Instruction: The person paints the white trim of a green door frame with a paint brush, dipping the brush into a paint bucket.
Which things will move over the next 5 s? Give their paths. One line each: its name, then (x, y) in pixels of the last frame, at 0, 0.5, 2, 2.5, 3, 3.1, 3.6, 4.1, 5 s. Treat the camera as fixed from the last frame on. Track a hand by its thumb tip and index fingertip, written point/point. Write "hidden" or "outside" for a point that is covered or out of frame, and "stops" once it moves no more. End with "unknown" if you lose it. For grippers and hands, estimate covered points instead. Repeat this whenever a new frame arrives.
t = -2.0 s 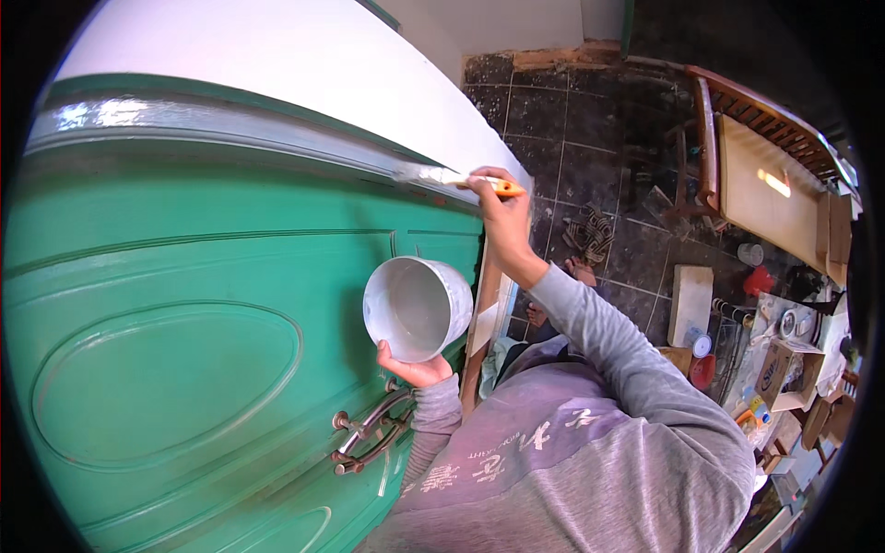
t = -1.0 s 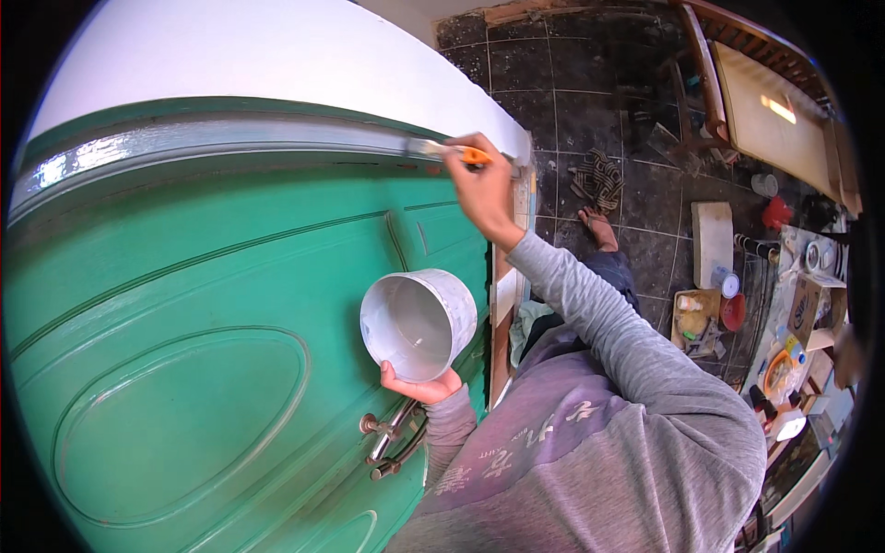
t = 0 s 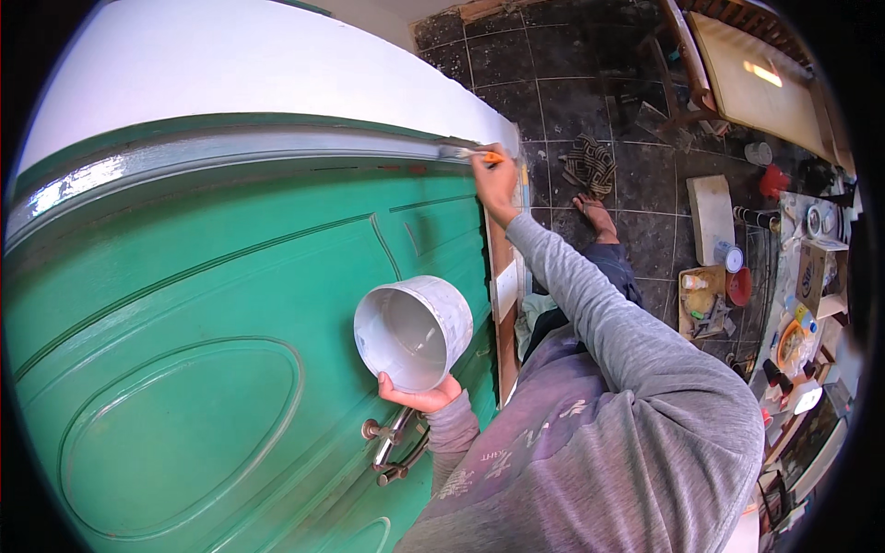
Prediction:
white plastic paint bucket: (411, 332) (410, 336) (427, 347) (506, 282) (560, 203) (557, 194) (521, 206) (497, 216) (513, 214)
paint brush with orange handle: (470, 155) (469, 161) (447, 164) (521, 297) (609, 124) (603, 99) (567, 110) (552, 117) (577, 119)
left hand: (377, 375)/(376, 342) (376, 380)/(376, 345) (394, 393)/(392, 353) (468, 321)/(466, 288) (529, 253)/(524, 225) (528, 245)/(521, 218) (500, 263)/(495, 228) (484, 269)/(473, 238) (498, 267)/(487, 236)
right hand: (474, 156)/(480, 154) (471, 162)/(475, 161) (434, 160)/(440, 159) (540, 307)/(524, 290) (625, 133)/(604, 115) (618, 98)/(606, 88) (581, 103)/(572, 94) (561, 111)/(553, 101) (589, 119)/(577, 107)

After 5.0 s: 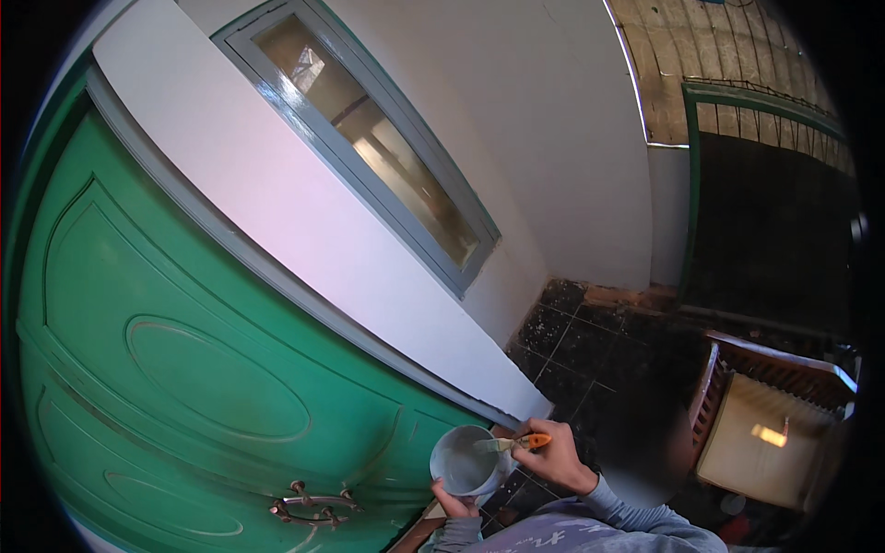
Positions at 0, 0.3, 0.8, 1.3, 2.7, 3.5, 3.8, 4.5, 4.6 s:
white plastic paint bucket: (469, 462) (472, 460) (472, 459) (472, 460) (402, 447) (392, 455) (390, 455) (397, 457) (399, 457)
paint brush with orange handle: (512, 444) (516, 444) (515, 448) (512, 453) (451, 392) (432, 374) (401, 346) (338, 305) (340, 307)
left hand: (435, 478)/(448, 461) (437, 476)/(450, 460) (436, 476)/(450, 460) (435, 478)/(447, 461) (365, 458)/(381, 446) (357, 461)/(374, 448) (353, 460)/(371, 449) (360, 460)/(379, 450) (361, 460)/(381, 451)
right hand: (515, 448)/(520, 439) (521, 447)/(526, 440) (519, 450)/(525, 441) (518, 458)/(523, 451) (459, 396)/(462, 396) (434, 377)/(440, 378) (401, 347)/(410, 348) (337, 313)/(351, 314) (340, 309)/(353, 309)

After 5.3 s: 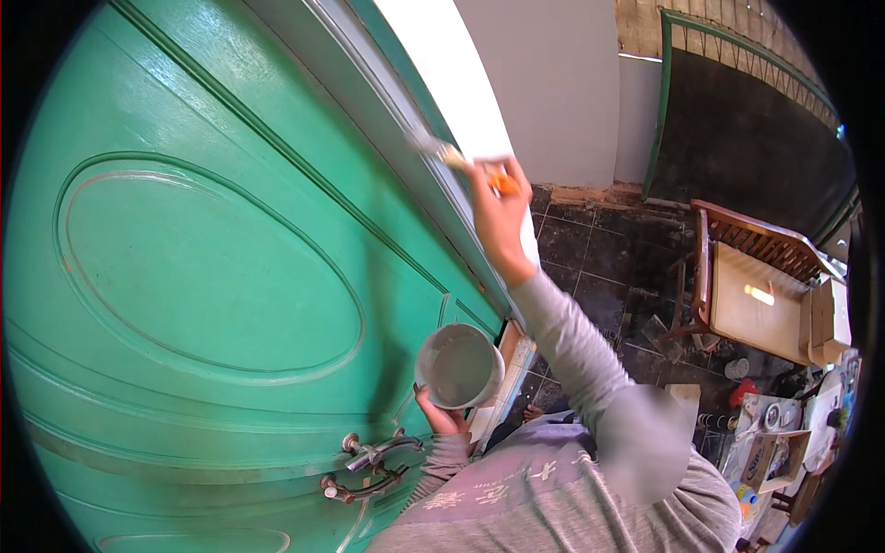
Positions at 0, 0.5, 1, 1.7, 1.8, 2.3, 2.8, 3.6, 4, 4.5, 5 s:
white plastic paint bucket: (459, 366) (462, 360) (460, 355) (461, 348) (459, 347) (517, 327) (548, 294) (538, 306) (510, 299) (490, 293) (474, 301)
paint brush with orange handle: (463, 165) outside (395, 13) (414, 44) (456, 132) (539, 295) (592, 230) (601, 263) (580, 262) (565, 254) (548, 258)
left hand: (423, 386)/(432, 371) (422, 383)/(430, 365) (423, 376)/(428, 361) (421, 373)/(429, 356) (422, 368)/(430, 353) (485, 344)/(482, 329) (511, 316)/(509, 302) (506, 332)/(502, 320) (472, 321)/(470, 309) (456, 316)/(454, 303) (437, 328)/(442, 316)
right hand: (469, 164)/(476, 169) outside (393, 5)/(413, 11) (420, 46)/(433, 46) (456, 127)/(463, 126) (546, 299)/(534, 288) (602, 231)/(591, 218) (611, 255)/(613, 253) (588, 256)/(592, 255) (572, 251)/(578, 249) (557, 254)/(563, 253)

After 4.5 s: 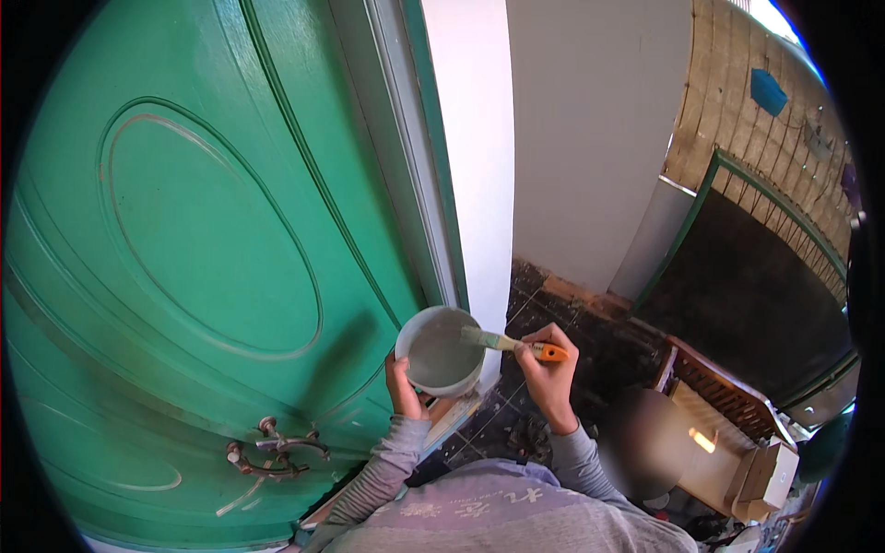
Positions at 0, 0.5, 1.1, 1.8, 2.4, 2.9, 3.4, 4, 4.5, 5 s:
white plastic paint bucket: (440, 351) (424, 352) (406, 357) (400, 363) (403, 360) (403, 361) (409, 360) (403, 367) (393, 376) (390, 375)
paint brush with orange handle: (514, 346) (498, 344) (460, 122) (463, 204) (449, 144) (438, 193) (454, 209) (430, 197) (445, 269) (449, 277)
left hand: (401, 359)/(405, 347) (380, 362)/(391, 353) (365, 367)/(377, 356) (359, 370)/(370, 361) (358, 368)/(375, 357) (358, 370)/(376, 360) (366, 368)/(382, 357) (361, 376)/(375, 365) (349, 382)/(364, 370) (346, 380)/(359, 368)
right hand: (522, 346)/(527, 346) (507, 344)/(513, 344) (466, 121)/(473, 130) (468, 194)/(479, 203) (445, 147)/(462, 153) (437, 203)/(447, 202) (450, 222)/(464, 221) (430, 213)/(440, 211) (443, 279)/(449, 272) (445, 284)/(451, 279)

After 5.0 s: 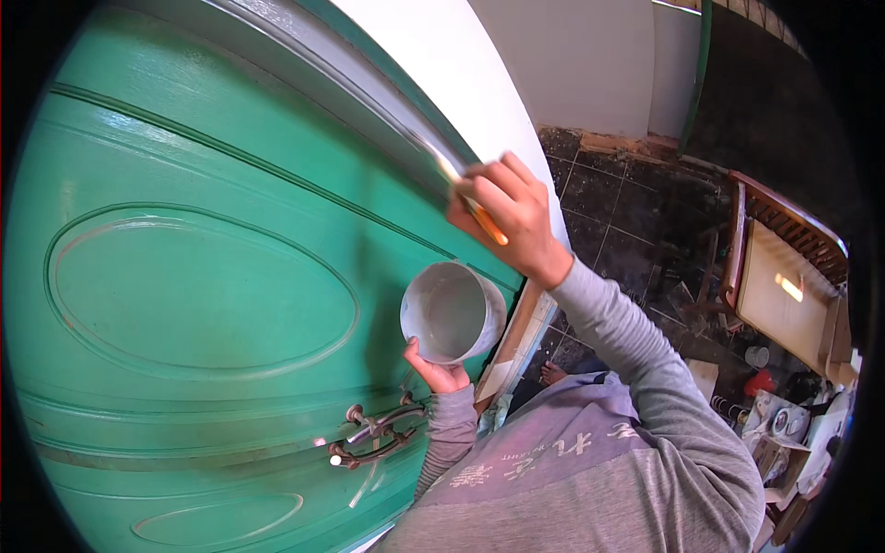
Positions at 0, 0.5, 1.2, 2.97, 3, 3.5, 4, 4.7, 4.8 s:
white plastic paint bucket: (452, 312) (450, 315) (445, 324) (584, 306) (588, 306) (605, 284) (596, 281) (583, 251) (585, 253)
paint brush with orange handle: (462, 189) (417, 125) (466, 185) (614, 298) (616, 299) (644, 267) (648, 249) (656, 192) (657, 192)
left hand: (408, 340)/(418, 317) (407, 341)/(418, 317) (402, 350)/(412, 328) (541, 319)/(542, 296) (547, 318)/(548, 296) (569, 304)/(566, 286) (564, 302)/(559, 288) (541, 276)/(537, 260) (544, 279)/(541, 262)
right hand: (462, 198)/(464, 191) (428, 145)/(430, 134) (474, 203)/(477, 194) (626, 306)/(620, 290) (628, 307)/(621, 292) (656, 272)/(648, 256) (654, 257)/(651, 243) (670, 180)/(667, 180) (673, 179)/(669, 179)

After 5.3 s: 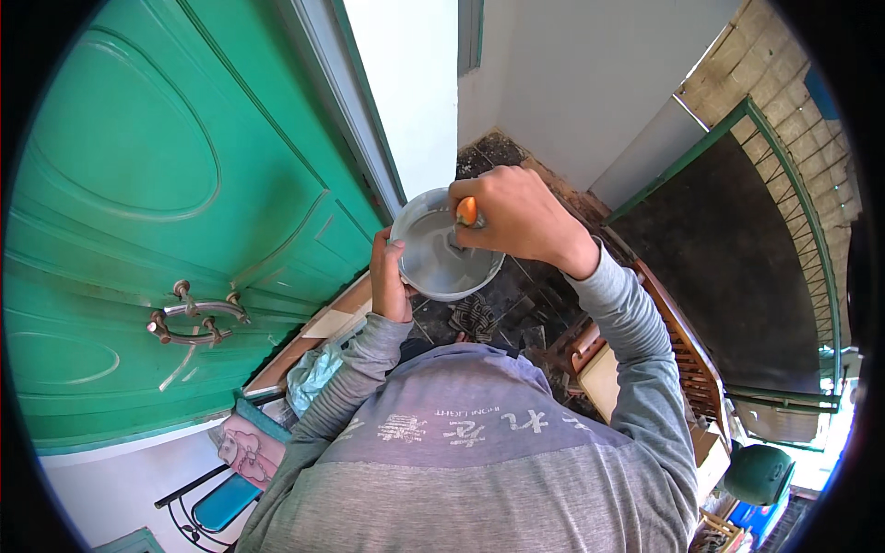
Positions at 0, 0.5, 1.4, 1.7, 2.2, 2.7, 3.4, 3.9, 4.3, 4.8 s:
white plastic paint bucket: (445, 245) (437, 242) (420, 224) (413, 220) (402, 216) (380, 208) (330, 219) (317, 215) (324, 214) (325, 213)
paint brush with orange handle: (463, 224) (515, 195) (505, 183) (499, 180) (488, 171) (468, 160) hidden hidden hidden hidden
left hand: (395, 240)/(402, 227) (386, 244)/(394, 230) (369, 224)/(382, 213) (363, 221)/(378, 210) (345, 219)/(357, 202) (325, 212)/(342, 202) (286, 219)/(310, 206) (281, 206)/(305, 194) (281, 209)/(304, 198) (290, 205)/(313, 195)
right hand: (472, 229)/(465, 208) (525, 185)/(528, 180) (511, 182)/(519, 171) (501, 184)/(512, 171) (489, 179)/(501, 164) (466, 168)/(480, 157) unknown

